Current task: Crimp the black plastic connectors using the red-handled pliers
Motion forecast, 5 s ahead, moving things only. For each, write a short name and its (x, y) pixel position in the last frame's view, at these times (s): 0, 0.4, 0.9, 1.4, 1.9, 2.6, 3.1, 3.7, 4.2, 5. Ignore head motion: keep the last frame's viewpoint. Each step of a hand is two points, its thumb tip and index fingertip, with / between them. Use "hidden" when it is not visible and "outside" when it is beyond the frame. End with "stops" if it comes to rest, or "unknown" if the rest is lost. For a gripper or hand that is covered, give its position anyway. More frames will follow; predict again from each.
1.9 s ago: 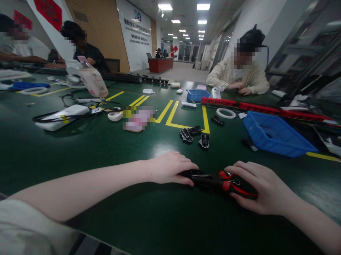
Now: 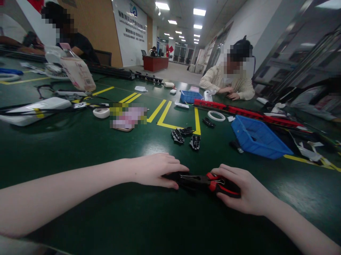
red-handled pliers: (212, 182) (212, 185) (209, 184) (216, 176) (213, 179) (210, 185) stops
black plastic connector: (181, 178) (183, 180) (181, 179) (183, 180) (178, 180) (177, 180) (177, 180) (177, 181) (179, 186) (179, 184)
left hand: (177, 190)/(189, 173) (177, 189)/(187, 174) (176, 189)/(185, 175) (176, 193)/(182, 176) (177, 195)/(172, 176) (175, 196)/(172, 178) (175, 195)/(172, 178) (177, 196)/(170, 179) (176, 199)/(175, 181) (178, 199)/(175, 179)
right hand: (219, 192)/(210, 176) (220, 194)/(210, 176) (218, 195)/(209, 177) (220, 184)/(216, 165) (218, 187)/(208, 169) (208, 194)/(205, 173) (208, 191)/(203, 171) (211, 191)/(203, 173) (208, 193)/(204, 176) (215, 185)/(205, 175)

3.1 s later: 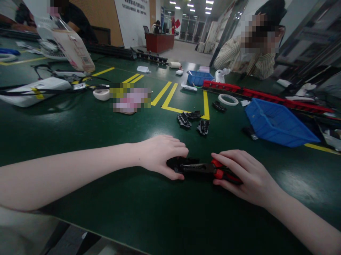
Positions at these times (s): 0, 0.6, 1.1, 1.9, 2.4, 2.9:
right hand: (216, 177)/(212, 156) (220, 177)/(212, 159) (217, 179)/(213, 162) (224, 171)/(214, 161) (222, 171)/(214, 160) (221, 171)/(214, 159)

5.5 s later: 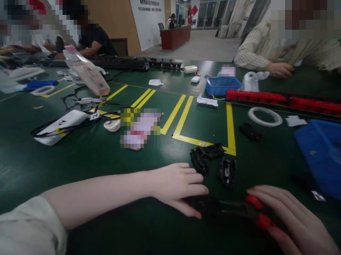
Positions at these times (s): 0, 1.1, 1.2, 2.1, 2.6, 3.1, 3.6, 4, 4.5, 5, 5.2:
red-handled pliers: hidden (246, 204) (244, 206) (245, 207) (244, 205) (246, 206) (242, 212) (244, 212) (244, 213) (241, 217) (245, 215)
black plastic connector: (207, 206) (207, 194) (207, 196) (205, 192) (205, 193) (206, 195) (202, 196) (202, 198) stops
left hand: (203, 224)/(205, 192) (202, 206)/(207, 186) (202, 206)/(208, 187) (203, 203)/(206, 185) (203, 203)/(206, 186) (204, 206)/(208, 188) (202, 209)/(202, 191) (201, 214)/(199, 194) stops

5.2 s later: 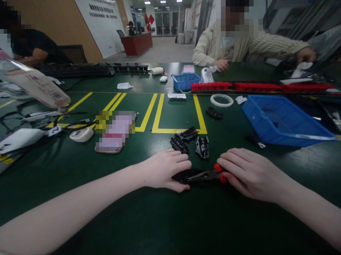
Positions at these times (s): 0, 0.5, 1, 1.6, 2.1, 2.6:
right hand: (225, 171)/(216, 166) (223, 171)/(216, 162) (225, 171)/(218, 165) (226, 167)/(217, 165) (231, 165)/(219, 163) (227, 168)/(217, 164)

